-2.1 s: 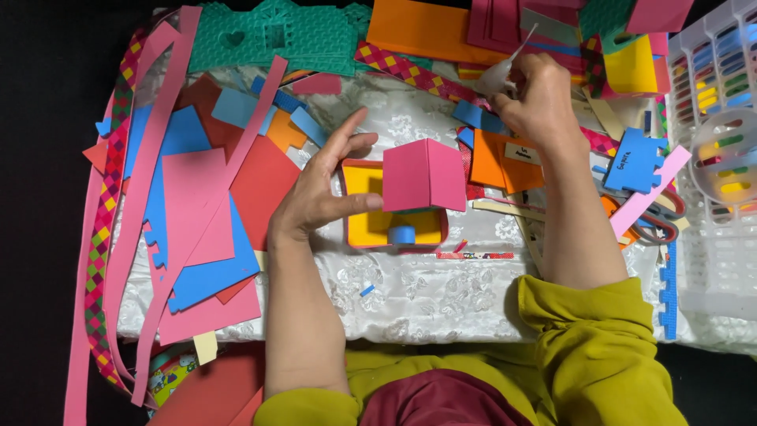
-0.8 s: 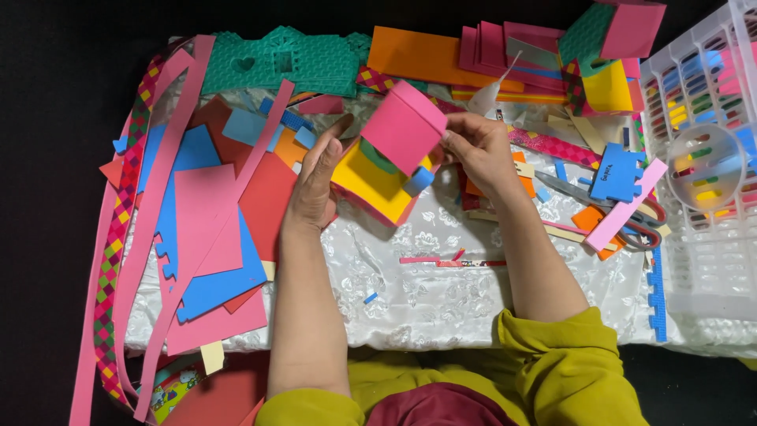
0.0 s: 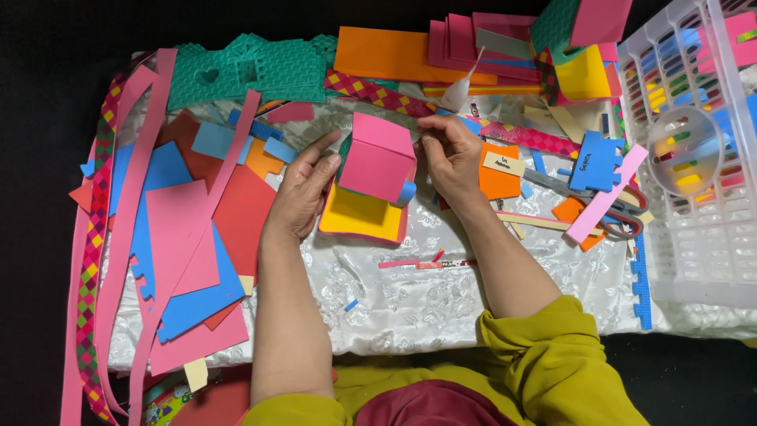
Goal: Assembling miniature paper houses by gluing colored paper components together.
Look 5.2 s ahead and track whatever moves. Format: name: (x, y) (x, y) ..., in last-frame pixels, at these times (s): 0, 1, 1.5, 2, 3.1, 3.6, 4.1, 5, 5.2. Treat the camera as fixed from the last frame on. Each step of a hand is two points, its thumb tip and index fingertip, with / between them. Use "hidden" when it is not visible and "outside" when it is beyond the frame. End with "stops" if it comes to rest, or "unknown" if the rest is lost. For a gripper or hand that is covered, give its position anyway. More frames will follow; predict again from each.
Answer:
miniature house with pink roof on yellow base: (371, 180) (376, 156) (370, 144) (365, 156) (364, 175) (364, 171) (364, 173) (372, 187) (372, 187)
short light blue strip: (280, 150) (280, 150) (280, 150) (291, 154) (293, 153) (255, 177) (248, 180) (285, 169) (286, 167)
left hand: (334, 160)/(334, 134) (342, 174)/(311, 122) (330, 176)/(301, 124) (274, 143)/(259, 136) (293, 160)/(289, 137) (215, 162)/(230, 165) (212, 145)/(224, 169) (295, 159)/(281, 149) (298, 160)/(279, 146)
right hand: (426, 133)/(419, 121) (426, 133)/(417, 127) (426, 133)/(416, 128) (421, 137)/(411, 132) (407, 164)/(408, 165) (409, 160)/(413, 158) (410, 158)/(417, 160) (448, 131)/(435, 123) (505, 132)/(494, 128)

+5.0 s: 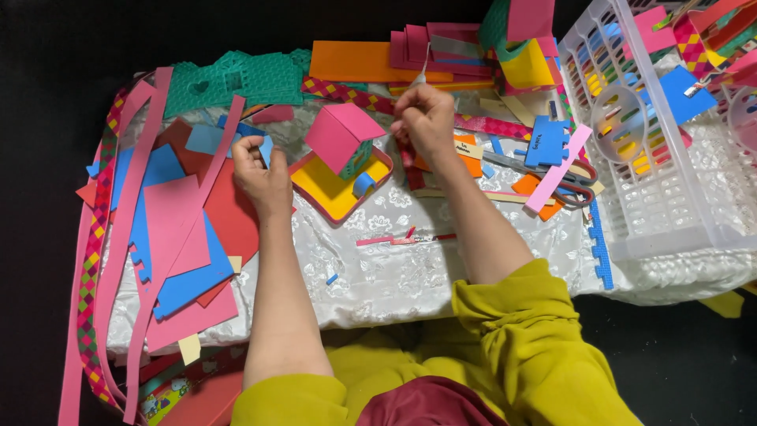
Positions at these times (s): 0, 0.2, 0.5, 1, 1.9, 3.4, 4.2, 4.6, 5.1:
short light blue strip: (265, 150) (266, 149) (266, 151) (268, 151) (250, 136) (157, 165) hidden hidden hidden
pink rectangular sheet with checkered back: (176, 226) (176, 226) (176, 226) (176, 226) (176, 226) (176, 226) (186, 226) (151, 215) (88, 164)
long pink strip with checkered back: (199, 206) (199, 206) (199, 206) (199, 206) (199, 206) (199, 206) (192, 201) (113, 166) (86, 159)
small orange sheet: (464, 160) (464, 160) (442, 141) (466, 130) stops
cream paper label with writing: (468, 149) (468, 149) (475, 143) (485, 132) stops
left hand: (276, 149)/(262, 139) (279, 150)/(261, 137) (282, 148)/(260, 135) (284, 150)/(262, 136) (251, 134)/(232, 114) (179, 161)/(170, 141) (209, 208)/(173, 188) (133, 191)/(136, 199) (94, 191)/(90, 183)
right hand: (410, 116)/(397, 109) (458, 112)/(448, 109) (427, 170)/(430, 159) (420, 163)/(429, 157) (399, 158)/(407, 154) stops

